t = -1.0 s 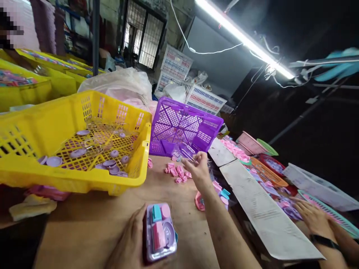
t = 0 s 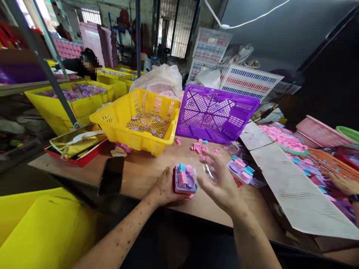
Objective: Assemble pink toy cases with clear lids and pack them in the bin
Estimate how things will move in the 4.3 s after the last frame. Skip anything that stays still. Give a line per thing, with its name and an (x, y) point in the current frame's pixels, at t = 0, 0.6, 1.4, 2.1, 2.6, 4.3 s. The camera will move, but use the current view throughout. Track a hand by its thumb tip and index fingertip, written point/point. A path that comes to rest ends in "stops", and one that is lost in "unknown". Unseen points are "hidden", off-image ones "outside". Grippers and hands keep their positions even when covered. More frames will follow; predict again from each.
pink toy case with purple top: (185, 181) (186, 181) (185, 181) (187, 179) (185, 176) (160, 175)
pink toy case with purple top: (240, 172) (240, 172) (240, 172) (240, 172) hidden (218, 181)
clear plastic lid: (206, 169) (187, 175) (185, 175) (190, 173) (190, 172) (161, 166)
left hand: (190, 198)/(180, 167) (185, 196)/(178, 164) (184, 196)/(178, 165) (187, 198)/(178, 165) (186, 192)/(171, 160) (159, 177)/(145, 153)
right hand: (195, 174)/(199, 152) (179, 175)/(176, 156) (178, 175)/(174, 158) (188, 153)/(187, 149) (172, 157)/(173, 156) (224, 184)/(223, 166)

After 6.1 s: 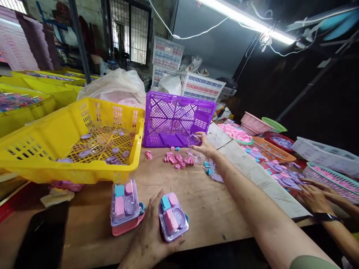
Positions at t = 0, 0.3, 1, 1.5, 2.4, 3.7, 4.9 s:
clear plastic lid: (195, 140) (203, 162) (174, 213) (167, 212) (165, 213) (166, 212) (176, 208)
left hand: (177, 236)/(162, 193) (178, 234)/(158, 190) (184, 241)/(157, 186) (181, 240)/(155, 188) (184, 238)/(155, 189) (184, 237)/(148, 188) (185, 236)/(149, 189)
right hand: (188, 146)/(193, 133) (204, 173)/(200, 153) (171, 240)/(162, 205) (164, 217)/(152, 200) (158, 210)/(155, 201) (162, 215)/(149, 187) (164, 204)/(162, 181)

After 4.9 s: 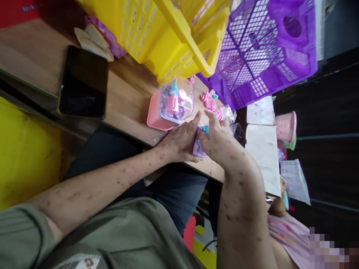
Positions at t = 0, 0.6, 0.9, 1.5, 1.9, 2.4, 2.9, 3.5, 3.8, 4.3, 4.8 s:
clear plastic lid: (207, 140) (212, 140) (212, 140) (225, 141) (211, 138) (210, 137) (210, 138) (208, 138) (207, 138) (211, 139) (207, 140)
left hand: (199, 159)/(202, 109) (200, 161)/(202, 109) (200, 161)/(202, 108) (200, 158)/(205, 116) (199, 158)/(207, 114) (198, 157)/(206, 119) (199, 160)/(205, 113) (201, 159)/(204, 114) (199, 159)/(205, 115) (200, 161)/(207, 115) (199, 160)/(206, 121)
right hand: (199, 131)/(206, 111) (233, 101)/(220, 99) (206, 112)/(206, 109) (206, 145)/(209, 112) (199, 143)/(202, 111) (200, 142)/(200, 115) (202, 138)/(203, 111) (199, 136)/(201, 110) (198, 135)/(202, 113) (213, 114)/(207, 108) (204, 117)/(199, 113)

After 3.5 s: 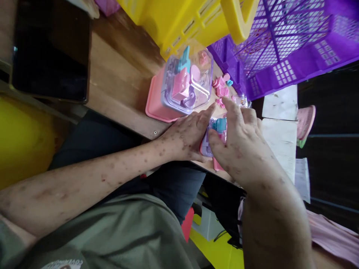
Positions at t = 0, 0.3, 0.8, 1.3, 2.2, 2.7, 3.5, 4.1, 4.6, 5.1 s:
pink toy case with purple top: (213, 137) (212, 136) (214, 136) (212, 139) (214, 136) (232, 157) (234, 201) (209, 131) (193, 107) (193, 107)
pink toy case with purple top: (219, 164) (219, 164) (219, 164) (219, 164) (219, 164) (219, 164) (219, 164) (219, 164) (219, 164) (230, 157)
clear plastic lid: (220, 134) (219, 133) (225, 136) (219, 137) (223, 134) (249, 159) (254, 206) (218, 124) (205, 99) (205, 99)
left hand: (208, 158)/(219, 102) (207, 158)/(221, 104) (207, 160)/(224, 104) (206, 159)/(221, 113) (213, 163)/(217, 115) (225, 181)/(248, 117) (220, 219)/(291, 186) (201, 144)/(225, 117) (191, 164)/(209, 153) (225, 137)/(239, 109)
right hand: (210, 131)/(217, 97) (209, 130)/(218, 101) (236, 103)/(225, 95) (221, 106)/(212, 101) (226, 106)/(216, 103) (282, 157)/(265, 118) (294, 213)/(239, 171) (241, 136)/(227, 115) (337, 111)/(288, 101) (235, 162)/(248, 150)

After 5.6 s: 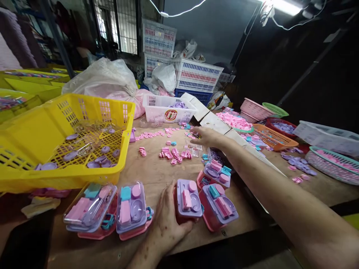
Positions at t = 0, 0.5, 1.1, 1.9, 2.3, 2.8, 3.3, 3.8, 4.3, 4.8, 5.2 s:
clear plastic lid: (195, 134) (194, 127) (193, 211) (189, 199) (187, 199) (189, 196) stops
left hand: (189, 219)/(173, 181) (190, 223)/(175, 184) (198, 230)/(177, 183) (198, 228)/(176, 184) (199, 230)/(177, 184) (198, 229)/(175, 184) (197, 228)/(176, 185) (197, 228)/(176, 185) (195, 225)/(177, 185) (201, 229)/(176, 186) (202, 226)/(178, 190)
right hand: (192, 142)/(190, 134) (189, 121)/(191, 119) (188, 185)/(177, 186) (181, 203)/(179, 179) (180, 199)/(175, 180) (180, 196)/(180, 178) (176, 197)/(180, 180) (178, 200)/(180, 180) (177, 201)/(179, 180) unknown

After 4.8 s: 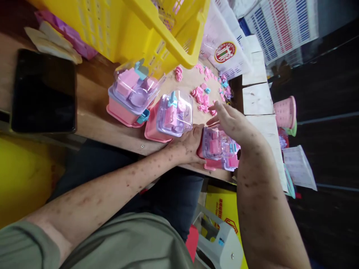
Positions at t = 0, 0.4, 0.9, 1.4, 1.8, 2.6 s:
pink toy case with purple top: (211, 143) (211, 142) (217, 146) (242, 198) (239, 207) (212, 138)
clear plastic lid: (218, 142) (217, 141) (225, 145) (264, 203) (262, 215) (218, 131)
left hand: (207, 164)/(206, 127) (211, 163)/(205, 131) (212, 166)/(213, 126) (219, 210)/(252, 164) (217, 221)/(247, 177) (211, 179)/(227, 160)

